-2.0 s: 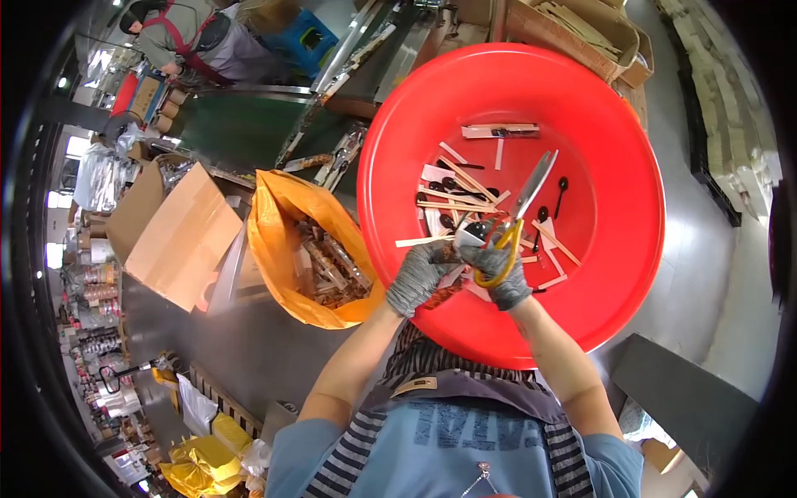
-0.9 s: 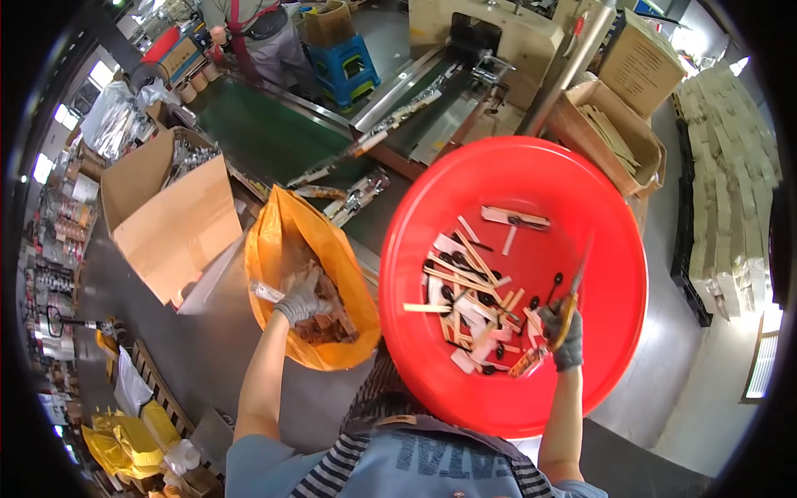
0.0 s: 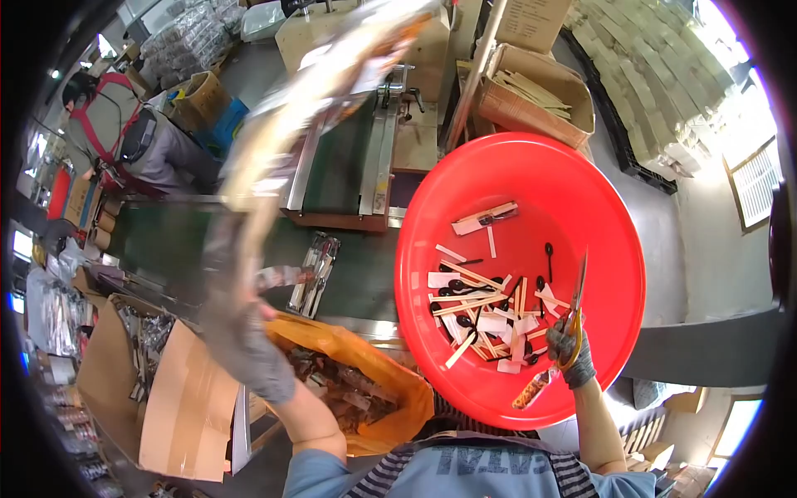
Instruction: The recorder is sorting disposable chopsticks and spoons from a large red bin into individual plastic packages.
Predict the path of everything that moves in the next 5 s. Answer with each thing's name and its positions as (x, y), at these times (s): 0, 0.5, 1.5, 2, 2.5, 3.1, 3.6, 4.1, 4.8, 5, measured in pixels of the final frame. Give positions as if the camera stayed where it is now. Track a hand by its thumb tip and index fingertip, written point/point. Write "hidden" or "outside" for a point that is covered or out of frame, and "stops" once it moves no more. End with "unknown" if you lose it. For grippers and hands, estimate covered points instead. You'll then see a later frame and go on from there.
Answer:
yellow-handled scissors: (574, 314) (646, 329) (576, 353) (594, 345) (606, 338) (683, 239) (656, 244) (626, 266) (641, 271) (631, 279)
orange printed wrapper piece: (534, 388) (596, 390) (596, 402) (602, 400) (547, 456) (633, 342) (593, 304) (572, 341) (606, 356) (602, 358)
long strip of cutlery packets: (336, 68) (604, 268) (600, 255) stops
short strip of printed cutlery packets: (243, 237) (485, 325) (486, 382) (376, 433) (635, 424) (649, 290) (609, 292) (642, 299) (592, 297) (604, 302)
left hand: (262, 293)/(256, 287) (571, 324)/(565, 306) (475, 412)/(466, 409) (304, 475)/(295, 462) unknown
right hand: (553, 330)/(560, 330) (642, 331)/(633, 335) (582, 356)/(573, 372) (598, 355)/(582, 363) (568, 419)/(581, 354) (665, 276)/(656, 265) (634, 245)/(630, 244) (605, 278)/(601, 273) (621, 300)/(620, 289) (606, 313)/(613, 299)

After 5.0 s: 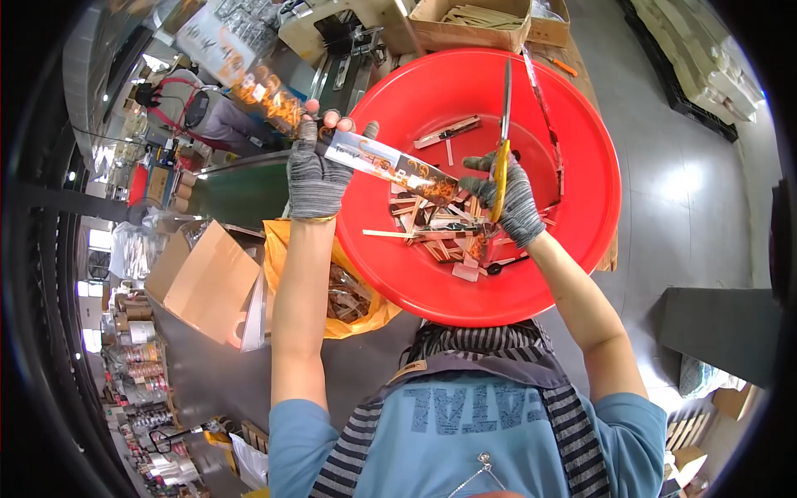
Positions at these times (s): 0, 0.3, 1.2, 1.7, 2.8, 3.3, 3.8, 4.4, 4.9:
yellow-handled scissors: (503, 147) (509, 180) (502, 177) (481, 226) (300, 267) (281, 242) (354, 164) (432, 184) (525, 182)
orange printed wrapper piece: (479, 244) (485, 250) (452, 253) (474, 284) hidden hidden hidden hidden hidden
short strip of printed cutlery packets: (324, 139) (333, 158) (341, 189) (337, 203) (212, 329) (249, 279) (229, 297) (294, 211) (267, 224)
left hand: (305, 122)/(316, 106) (299, 138)/(322, 141) (341, 180)/(356, 159) (312, 209)/(310, 197) (207, 324)/(206, 319) (316, 279)/(303, 273) (239, 284)/(246, 278) (278, 204)/(282, 188) (269, 204)/(266, 192)
right hand: (464, 183)/(482, 172) (470, 191)/(487, 181) (457, 206)/(475, 201) (473, 247)/(466, 249) (294, 264)/(299, 275) (280, 255)/(281, 257) (347, 188)/(346, 176) (402, 214)/(407, 198) (502, 192)/(507, 183)

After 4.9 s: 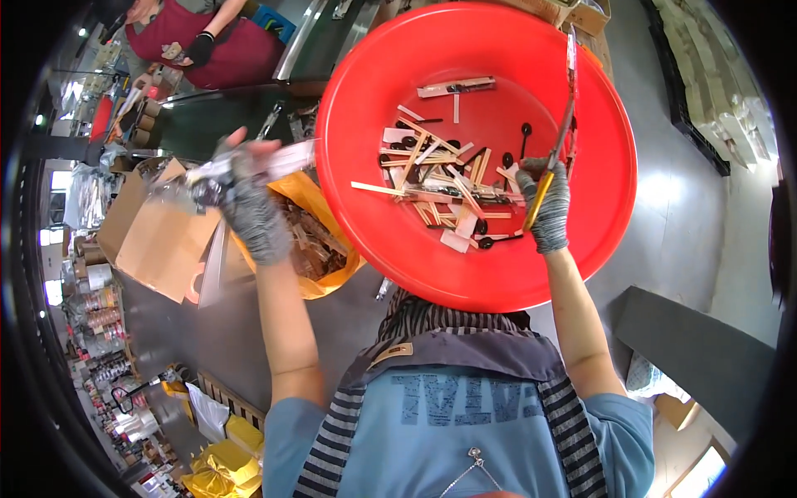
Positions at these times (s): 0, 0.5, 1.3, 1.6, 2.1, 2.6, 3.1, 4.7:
yellow-handled scissors: (550, 168) (595, 202) (638, 253) (628, 213) (606, 201) (588, 202) (555, 199) (577, 230)
long strip of cutlery packets: (573, 137) (573, 137) (585, 121) (525, 27) outside (205, 143) (287, 259) hidden
short strip of printed cutlery packets: (237, 177) (277, 186) hidden hidden hidden hidden hidden hidden
left hand: (243, 151)/(239, 133) (313, 193)/(309, 194) (562, 150)/(570, 144) outside/(572, 7) unknown
right hand: (523, 172)/(530, 164) (568, 202)/(574, 200) (613, 249)/(617, 241) (595, 212)/(603, 203) (575, 202)/(582, 191) (553, 209)/(564, 203) (529, 207)/(536, 209) (558, 226)/(553, 230)

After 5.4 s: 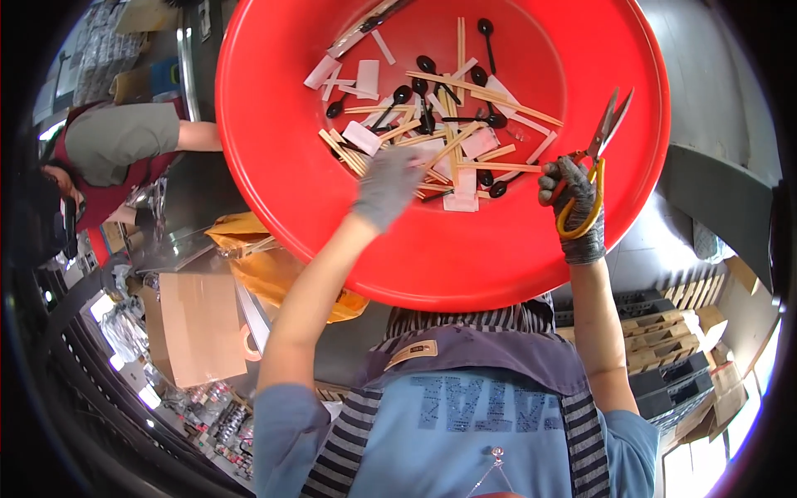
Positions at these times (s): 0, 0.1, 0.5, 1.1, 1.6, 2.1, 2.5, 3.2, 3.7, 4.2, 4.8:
yellow-handled scissors: (594, 156) (589, 155) (591, 157) (625, 171) (620, 168) (573, 168) (488, 163) (476, 156) (484, 138) (464, 212) (318, 309)
single clear cutlery packet: (369, 24) (369, 24) (369, 24) (369, 24) (378, 14) (386, 71) (363, 115) (377, 152) (438, 177) (362, 211) (303, 338)
wooden chopsticks: hidden (424, 151) (353, 164) hidden hidden hidden hidden hidden hidden hidden hidden
left hand: (414, 168)/(407, 157) (445, 160)/(442, 148) (359, 172)/(361, 170) (355, 109)/(345, 91) (375, 22)/(369, 18) (399, 64)/(398, 42) (359, 96)/(356, 81) (315, 125)/(326, 123) (453, 194)/(454, 159) (368, 221)/(371, 196) (299, 335)/(299, 326)
right hand: (567, 164)/(561, 163) (565, 164)/(561, 162) (566, 165)/(559, 165) (603, 168)/(591, 167) (592, 167)/(583, 164) (543, 171)/(549, 168) (469, 202)/(485, 166) (451, 184)/(463, 161) (454, 186)/(469, 137) (460, 272)/(469, 202) (353, 302)/(348, 295)

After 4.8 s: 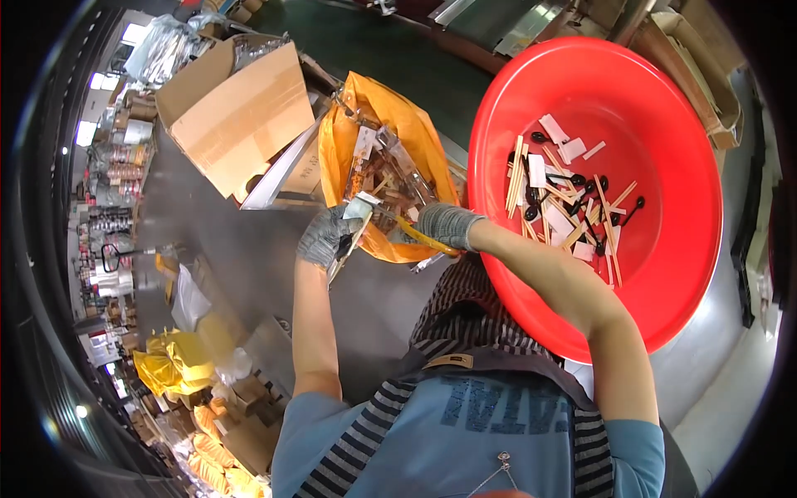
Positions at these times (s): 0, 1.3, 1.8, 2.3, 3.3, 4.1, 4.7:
yellow-handled scissors: (401, 222) (648, 309) (643, 307) (640, 301) (635, 302) (636, 268) (626, 282)
single clear cutlery packet: (351, 227) (662, 248) (493, 166) (477, 154) hidden hidden hidden
clear cutlery packet with napkin: hidden hidden (574, 173) (574, 173) (529, 190) (600, 228) (594, 139)
left hand: (364, 221)/(365, 215) (582, 209)/(586, 193) (355, 113)/(346, 104) (372, 123)/(363, 120) (542, 171)/(535, 164) (547, 192)/(552, 177) (572, 86)/(575, 64)
right hand: (438, 247)/(439, 239) (633, 298)/(635, 302) (626, 299)/(629, 300) (623, 294)/(624, 298) (623, 296)/(623, 300) (618, 258)/(617, 258) (607, 276)/(606, 277)

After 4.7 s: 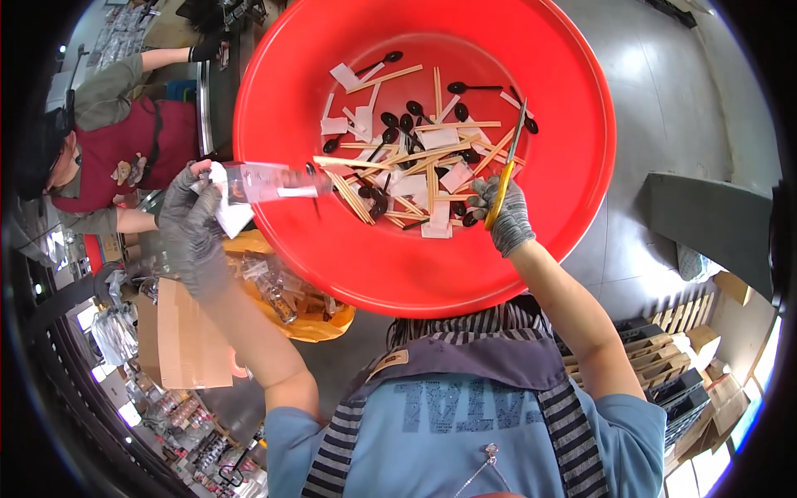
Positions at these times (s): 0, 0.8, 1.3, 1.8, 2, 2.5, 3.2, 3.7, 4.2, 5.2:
yellow-handled scissors: (509, 164) (555, 150) (675, 134) hidden hidden hidden hidden hidden hidden hidden
clear cutlery packet with napkin: (268, 183) (293, 289) hidden hidden hidden hidden hidden hidden hidden hidden
chopstick with white scrap: hidden hidden hidden hidden (416, 160) (403, 181) (271, 298) hidden hidden hidden
left hand: (215, 185)/(205, 163) (330, 301)/(330, 295) (326, 205)/(318, 189) (462, 188)/(446, 146) (398, 162)/(399, 149) (384, 189)/(385, 176) (261, 313)/(240, 315) (325, 249)/(284, 248) stops
right hand: (484, 184)/(486, 183) (530, 161)/(527, 163) (656, 123)/(655, 130) (598, 138)/(588, 134) (592, 132)/(581, 129) (553, 52)/(544, 43) (447, 182)/(441, 177) (387, 193)/(370, 166) (480, 248)/(454, 232) (452, 92)/(457, 87)

